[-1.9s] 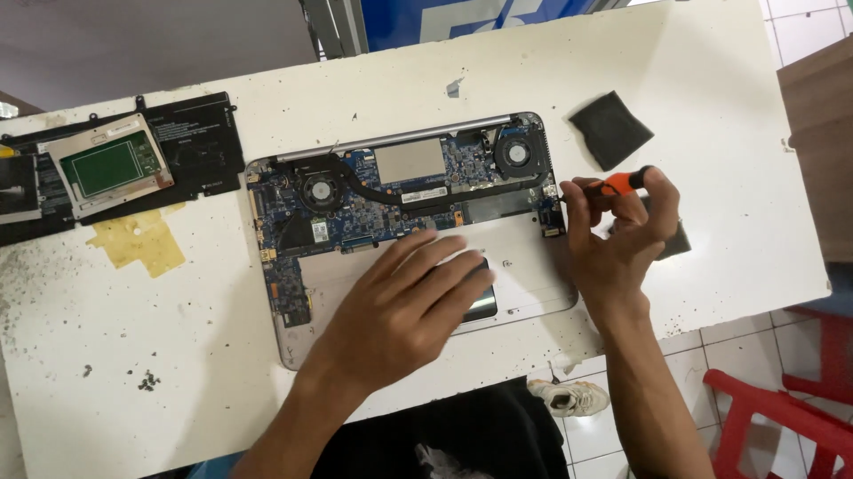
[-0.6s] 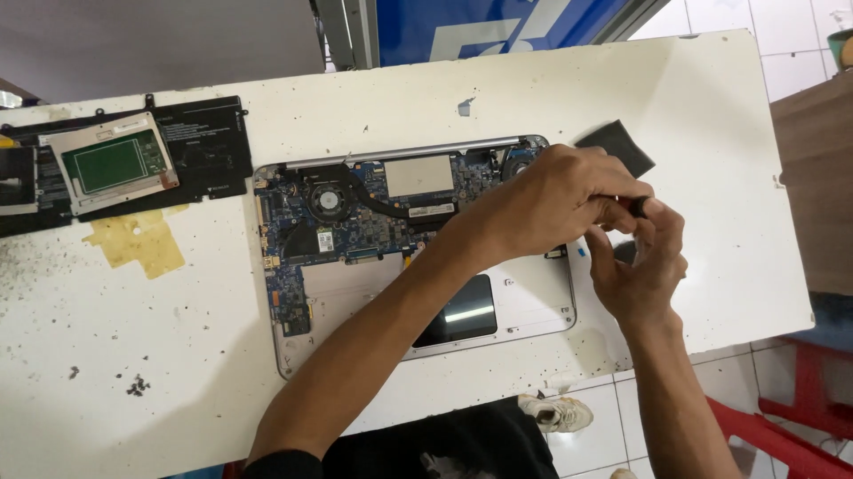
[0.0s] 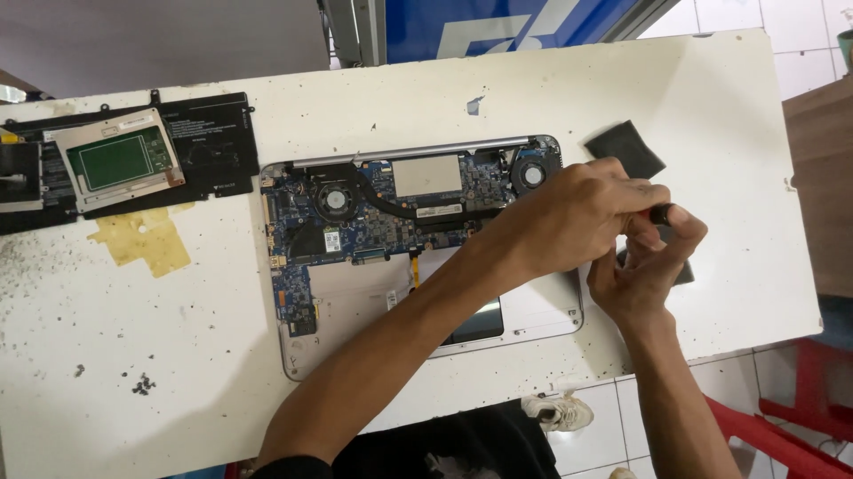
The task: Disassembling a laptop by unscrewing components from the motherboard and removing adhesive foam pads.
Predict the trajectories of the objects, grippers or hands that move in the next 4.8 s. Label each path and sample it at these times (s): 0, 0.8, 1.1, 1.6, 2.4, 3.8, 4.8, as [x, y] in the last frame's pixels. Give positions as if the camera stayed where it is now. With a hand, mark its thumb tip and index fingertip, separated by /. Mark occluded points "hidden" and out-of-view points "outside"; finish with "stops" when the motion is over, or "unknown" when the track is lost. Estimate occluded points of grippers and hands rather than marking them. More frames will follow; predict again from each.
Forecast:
orange and black screwdriver: [642, 214] [634, 212] [647, 212] [639, 212] [646, 213] [598, 224] [594, 229]
left hand: [629, 214]/[650, 222] [659, 242]/[649, 211] [649, 211]/[688, 186] [652, 225]/[673, 221] [640, 216]/[680, 207] [532, 240]/[547, 166] [520, 229]/[547, 171]
right hand: [616, 236]/[653, 222] [596, 229]/[653, 213] [619, 222]/[672, 207] [608, 229]/[662, 209] [621, 227]/[673, 208] [652, 247]/[604, 204] [632, 266]/[601, 215]

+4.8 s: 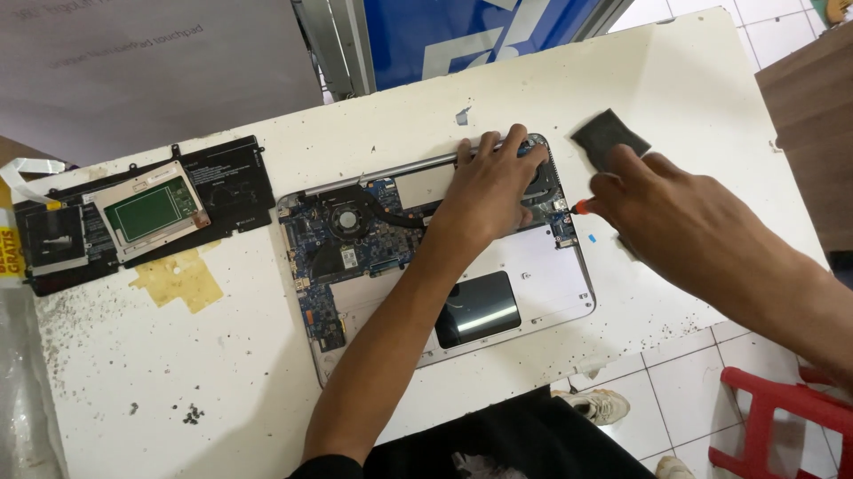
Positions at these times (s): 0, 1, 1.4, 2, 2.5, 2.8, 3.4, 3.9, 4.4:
left hand: [524, 218]/[541, 160] [523, 216]/[539, 164] [533, 212]/[540, 163] [562, 208]/[548, 146] stops
right hand: [631, 234]/[595, 192] [616, 227]/[598, 161] [634, 232]/[625, 203] [629, 241]/[590, 200] [632, 239]/[643, 206] [612, 232]/[591, 185] [629, 248]/[584, 207] [629, 242]/[602, 196] [609, 237]/[602, 207]

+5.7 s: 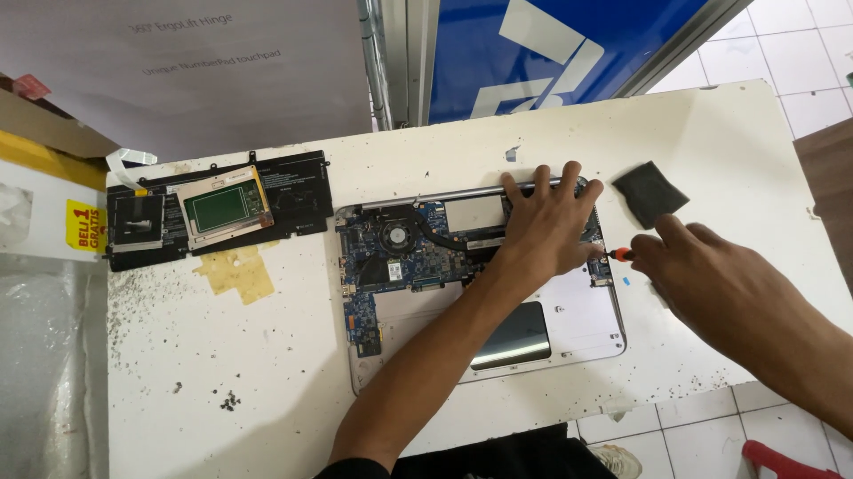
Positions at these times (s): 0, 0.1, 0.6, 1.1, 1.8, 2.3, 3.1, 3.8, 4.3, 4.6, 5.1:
right hand: [663, 281]/[643, 259] [690, 288]/[644, 244] [643, 278]/[640, 235] [662, 283]/[669, 273] [663, 281]/[633, 246] [639, 270]/[638, 238] [610, 265]/[687, 297] [617, 268]/[652, 260] [620, 268]/[654, 236] [636, 280]/[645, 263] [664, 275]/[639, 263]

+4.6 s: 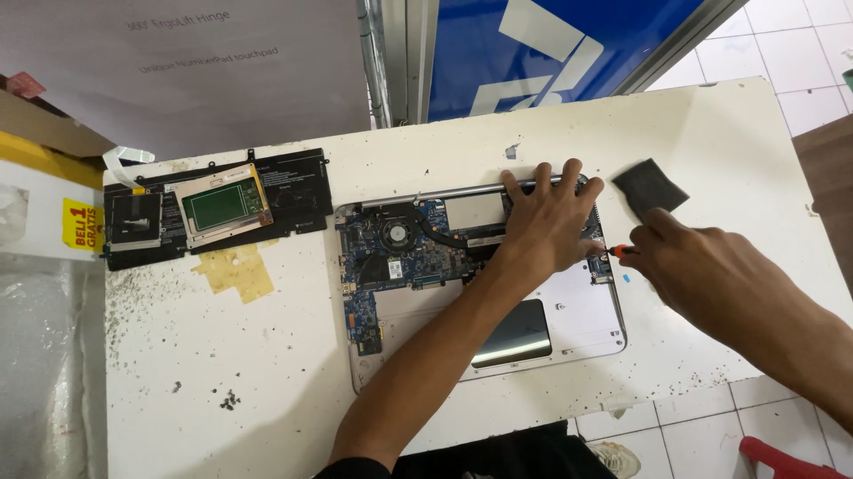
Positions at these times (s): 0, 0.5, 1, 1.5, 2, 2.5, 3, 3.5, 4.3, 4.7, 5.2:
right hand: [637, 276]/[646, 260] [665, 271]/[640, 259] [635, 276]/[668, 276] [635, 270]/[671, 256] [641, 281]/[644, 248] [649, 283]/[650, 263] [658, 282]/[663, 259] [662, 286]/[666, 268] [639, 270]/[653, 255] [631, 282]/[633, 238] [658, 284]/[639, 252]

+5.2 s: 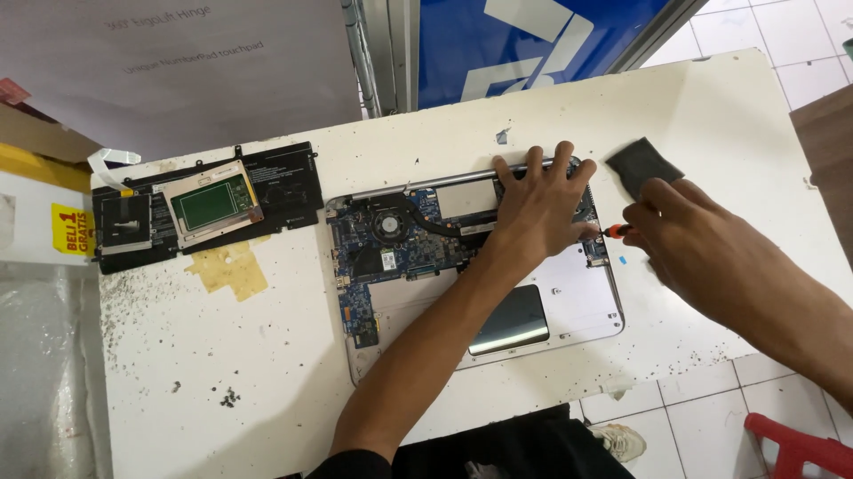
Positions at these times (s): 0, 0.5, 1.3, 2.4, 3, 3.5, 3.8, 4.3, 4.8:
right hand: [652, 262]/[632, 231] [649, 247]/[634, 222] [655, 262]/[644, 238] [650, 257]/[615, 226] [628, 253]/[617, 208] [618, 255]/[620, 205] [630, 244]/[647, 244] [632, 238]/[632, 237] [624, 240]/[660, 258]

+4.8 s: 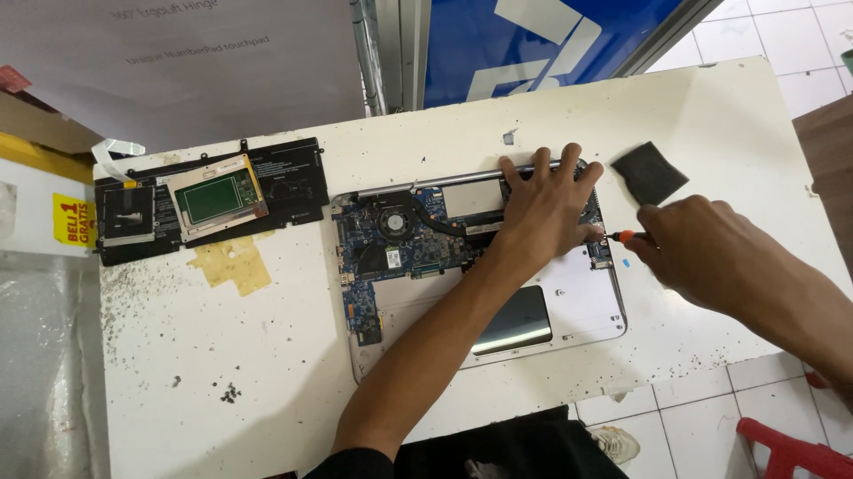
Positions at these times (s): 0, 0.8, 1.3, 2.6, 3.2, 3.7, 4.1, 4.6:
right hand: [630, 242]/[666, 261] [641, 239]/[650, 225] [617, 247]/[629, 237] [619, 242]/[624, 248] [622, 247]/[602, 198] [625, 248]/[614, 195] [621, 243]/[625, 206] [617, 240]/[623, 203]

